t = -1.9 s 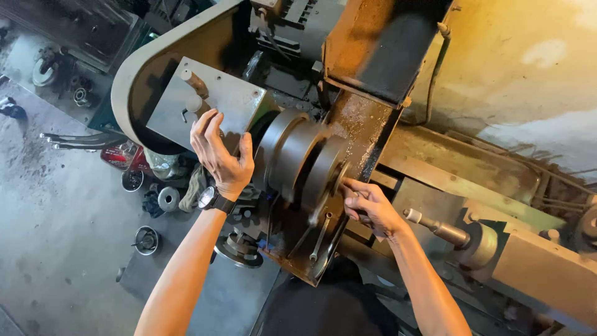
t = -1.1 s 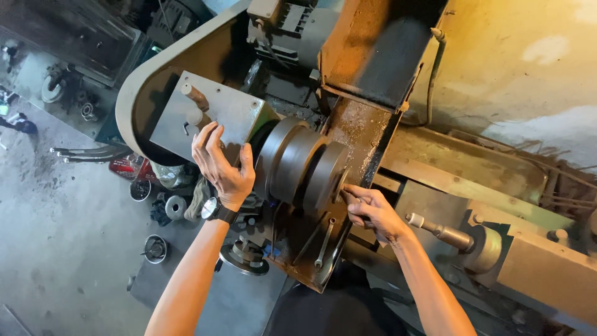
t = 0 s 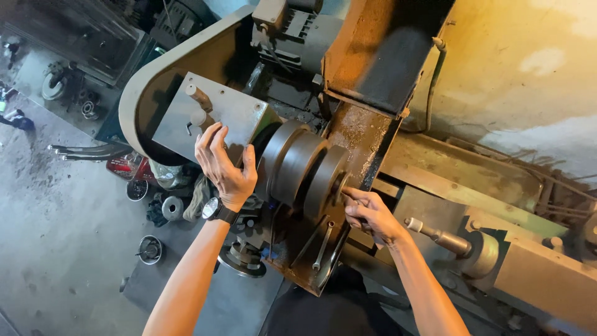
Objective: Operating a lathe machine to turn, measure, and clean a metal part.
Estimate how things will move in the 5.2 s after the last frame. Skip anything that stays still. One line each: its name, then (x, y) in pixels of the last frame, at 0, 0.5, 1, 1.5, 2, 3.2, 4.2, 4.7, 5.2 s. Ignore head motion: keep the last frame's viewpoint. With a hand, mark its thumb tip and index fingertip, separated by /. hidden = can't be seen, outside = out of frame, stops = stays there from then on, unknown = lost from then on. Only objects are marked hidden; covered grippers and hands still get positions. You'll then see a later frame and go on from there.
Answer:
small thin hand tool: (343, 196) (345, 196) (344, 196) (343, 197) (344, 197) (347, 197) outside outside (569, 313)
left hand: (250, 145)/(224, 127) (251, 146)/(223, 128) (252, 146)/(224, 128) (252, 146)/(225, 128) (253, 145)/(225, 127) (252, 145)/(226, 127) (387, 335)/(400, 314) outside/(425, 320) (385, 322)/(403, 296)
right hand: (348, 211)/(336, 188) (347, 211)/(335, 188) (348, 211)/(336, 187) (349, 212)/(337, 190) (347, 210)/(337, 187) (349, 211)/(337, 186) outside outside (559, 319)/(566, 318)

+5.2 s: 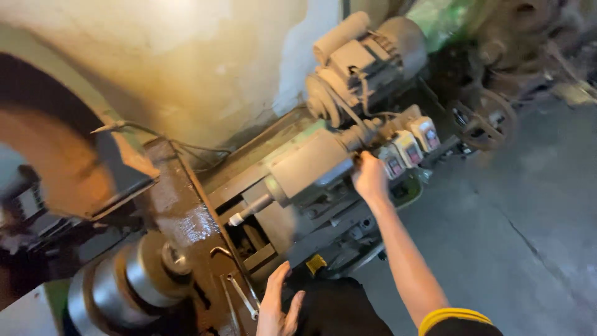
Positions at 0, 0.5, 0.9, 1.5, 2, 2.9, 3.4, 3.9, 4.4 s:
grey-brown cloth rag: hidden outside outside outside outside (278, 334) (273, 328) (297, 328) (237, 276)
left hand: (301, 293)/(286, 266) outside/(238, 334) outside outside outside outside outside/(246, 327) (259, 326)/(255, 317) (254, 323)/(242, 316)
right hand: (358, 168)/(360, 164) (264, 328)/(260, 323) (281, 332)/(275, 327) outside outside (336, 321)/(331, 298) (346, 308)/(346, 303) outside/(377, 328) (254, 283)/(237, 245)

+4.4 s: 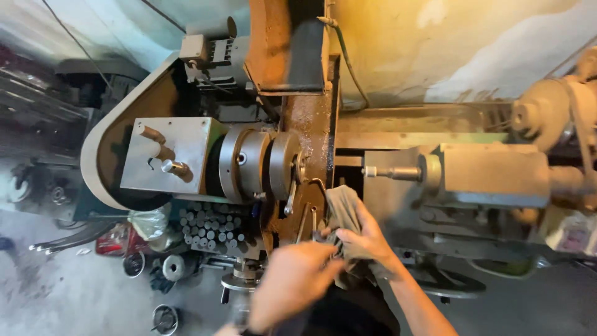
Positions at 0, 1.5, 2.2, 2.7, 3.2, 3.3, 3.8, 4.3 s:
grey-brown cloth rag: (345, 219) (342, 205) (342, 204) (354, 231) (250, 253) (217, 272) (178, 227) (151, 238)
left hand: (338, 266)/(331, 252) (237, 134)/(228, 122) (271, 247)/(264, 237) (300, 252)/(295, 239) (252, 289)/(233, 282) (213, 284)/(197, 282) (217, 225)/(178, 221) (175, 175)/(146, 169)
right hand: (341, 232)/(345, 192) (319, 182)/(312, 166) (320, 177)/(313, 168) (351, 197)/(339, 203) (243, 287)/(233, 248) (225, 334)/(214, 277) (260, 289)/(255, 281) (269, 266)/(270, 260)

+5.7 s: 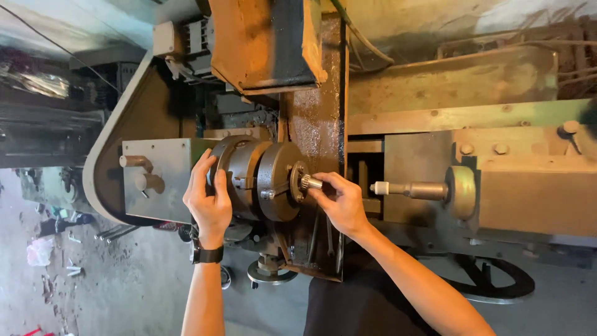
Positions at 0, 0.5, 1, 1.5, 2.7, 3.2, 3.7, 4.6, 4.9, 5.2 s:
shiny steel plug gauge: (312, 183) (307, 180) (306, 178) (304, 181) (295, 177) (288, 193) (288, 193) (288, 193) hidden hidden
dark steel bar: (313, 239) (313, 239) (313, 239) (313, 239) (313, 239) (313, 239) (313, 239) (314, 266) (283, 241) (286, 227)
round lathe chuck: (257, 179) (259, 178) (258, 177) (257, 178) (253, 177) (258, 177) (259, 177) (242, 195) (241, 183) (241, 183)
left hand: (219, 170)/(213, 157) (220, 168)/(213, 156) (219, 166)/(212, 154) (218, 177)/(210, 158) (213, 176)/(205, 157) (217, 181)/(198, 164) (215, 184)/(196, 164) (202, 225)/(167, 209) (310, 177)/(315, 165) (306, 175)/(314, 167)
right hand: (311, 192)/(314, 178) (307, 189)/(308, 170) (304, 186)/(306, 168) (329, 131)/(308, 131) (307, 125)/(282, 141) (341, 241)/(345, 234) (322, 283)/(341, 264) (326, 292)/(321, 292) (300, 268)/(284, 266) (286, 248)/(280, 238)

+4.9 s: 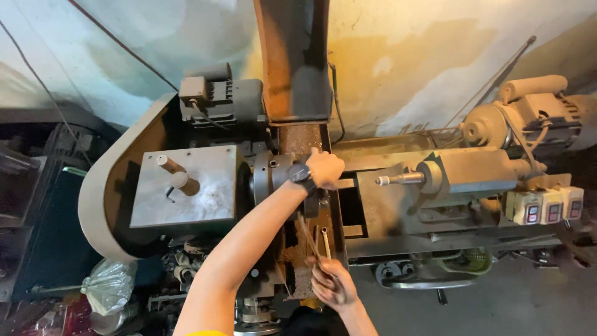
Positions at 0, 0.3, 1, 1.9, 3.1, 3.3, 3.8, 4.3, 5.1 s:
shiny steel plug gauge: hidden hidden hidden (294, 174) (203, 199) stops
combination wrench: (326, 243) (326, 243) (326, 243) (326, 243) (326, 243) (326, 243) (323, 247) (333, 204) (334, 192)
dark steel bar: (310, 240) (304, 235) (298, 237) (315, 255) stops
metal connecting rod: (319, 188) (319, 188) (319, 188) (319, 188) (319, 188) (319, 188) (319, 188) (315, 179) (314, 176)
left hand: (328, 183)/(330, 176) (323, 184)/(326, 180) (333, 189)/(327, 181) (294, 180)/(291, 166) (357, 259)/(354, 243) (333, 251)/(329, 238) (320, 205)/(319, 186) (320, 181)/(318, 170) (322, 179)/(317, 168)
right hand: (329, 263)/(315, 263) (308, 253)/(298, 248) (299, 253)/(291, 246) (341, 268)/(349, 256) (360, 243)/(359, 238) (323, 232)/(321, 228) (319, 257)/(320, 248) (332, 214)/(332, 199) (328, 211)/(336, 190)

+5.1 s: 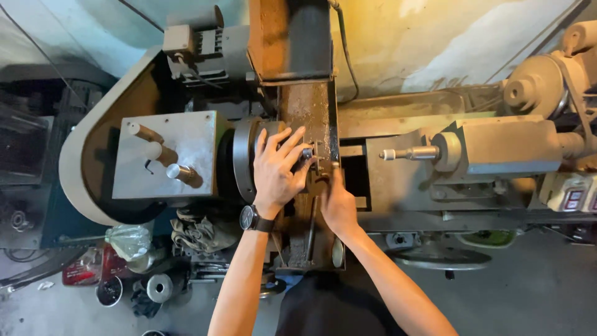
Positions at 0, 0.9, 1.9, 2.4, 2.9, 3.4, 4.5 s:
combination wrench: (334, 168) (338, 166) (325, 231) stops
round lathe chuck: (268, 159) (267, 161) (267, 160) (270, 161) (271, 159) (295, 150) (307, 140)
metal connecting rod: (307, 154) (307, 157) (308, 155) (308, 158) (307, 160) (294, 171) (322, 161)
left hand: (313, 160)/(307, 146) (314, 164)/(307, 151) (312, 163)/(307, 150) (316, 165)/(310, 153) (313, 164)/(309, 152) (294, 176)/(294, 159) (320, 162)/(321, 149)
right hand: (326, 189)/(335, 167) (335, 187)/(339, 159) (329, 208)/(331, 194) (327, 146)/(326, 141) (324, 165)/(323, 157) (347, 163)/(340, 155) (355, 185)/(347, 188)

